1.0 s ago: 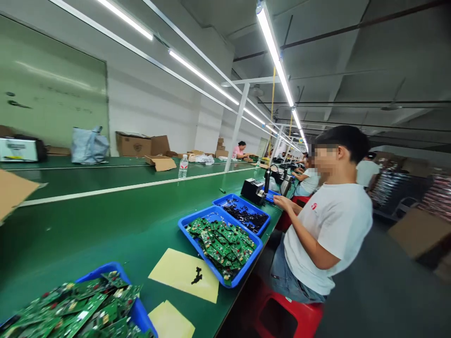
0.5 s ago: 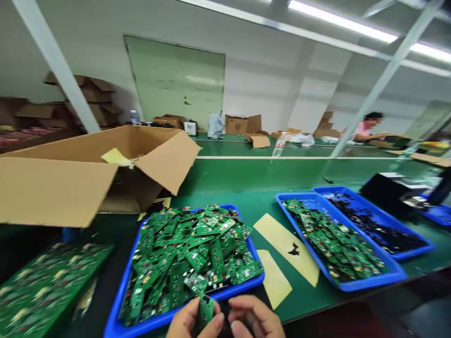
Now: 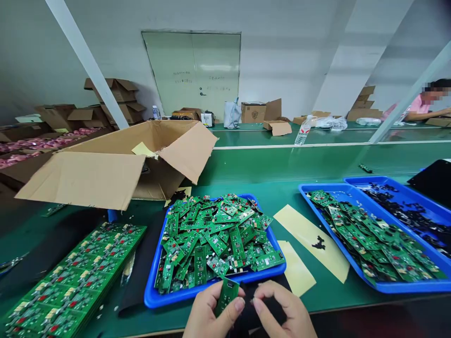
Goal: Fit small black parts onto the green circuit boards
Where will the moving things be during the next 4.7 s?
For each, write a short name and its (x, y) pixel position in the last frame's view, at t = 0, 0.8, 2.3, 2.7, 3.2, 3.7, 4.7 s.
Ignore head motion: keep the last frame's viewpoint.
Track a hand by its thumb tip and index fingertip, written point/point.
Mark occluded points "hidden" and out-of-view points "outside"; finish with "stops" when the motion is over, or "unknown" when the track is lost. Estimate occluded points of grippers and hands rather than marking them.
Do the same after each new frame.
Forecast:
small green circuit board: (226, 296) (242, 316) (250, 307) (254, 325) (253, 303) (247, 307) (248, 317)
black adhesive strip: hidden (254, 305) (258, 303) (258, 305) (257, 307) (257, 311) (256, 321)
left hand: (248, 297)/(246, 300) (247, 297)/(260, 302) (252, 300)/outside (256, 305)/outside (250, 312)/(269, 303) (246, 313)/(253, 285) (244, 312)/(251, 297)
right hand: (256, 299)/(254, 309) (262, 315)/(255, 325) (263, 291)/(258, 302) (263, 302)/(251, 306) (290, 285)/(279, 262) (263, 336)/outside (259, 325)/outside

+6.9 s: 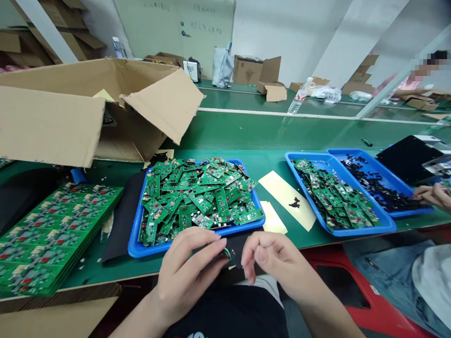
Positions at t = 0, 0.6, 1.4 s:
small green circuit board: (227, 253) (228, 258) (229, 271)
black adhesive strip: (233, 255) (236, 267) (233, 250)
left hand: (218, 255)/(228, 248) (222, 258)/(227, 246) (231, 264)/(236, 248)
right hand: (251, 248)/(245, 268) (236, 270)/(243, 278) (237, 250)/(232, 264)

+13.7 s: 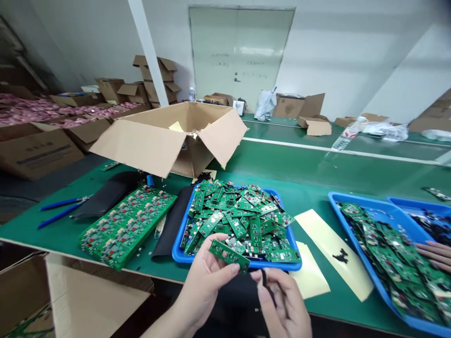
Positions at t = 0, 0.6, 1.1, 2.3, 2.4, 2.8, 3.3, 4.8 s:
small green circuit board: (229, 255) (241, 279) (245, 292) (251, 307) (252, 307) (252, 307) (250, 308) (264, 296)
black adhesive strip: (264, 278) (263, 272) (270, 279) (260, 284) (260, 284) (260, 283) (261, 288) (279, 289)
left hand: (241, 263)/(229, 236) (251, 300)/(246, 275) (256, 292)/(248, 281) (266, 287)/(269, 293) (266, 285)/(269, 293) (267, 282)/(267, 293) (263, 283)/(260, 299) (264, 300)/(278, 313)
right hand: (262, 289)/(262, 275) (263, 282)/(263, 270) (274, 288)/(267, 277) (266, 296)/(256, 275) (267, 297)/(256, 275) (265, 293)/(255, 272) (276, 287)/(261, 269) (320, 316)/(303, 284)

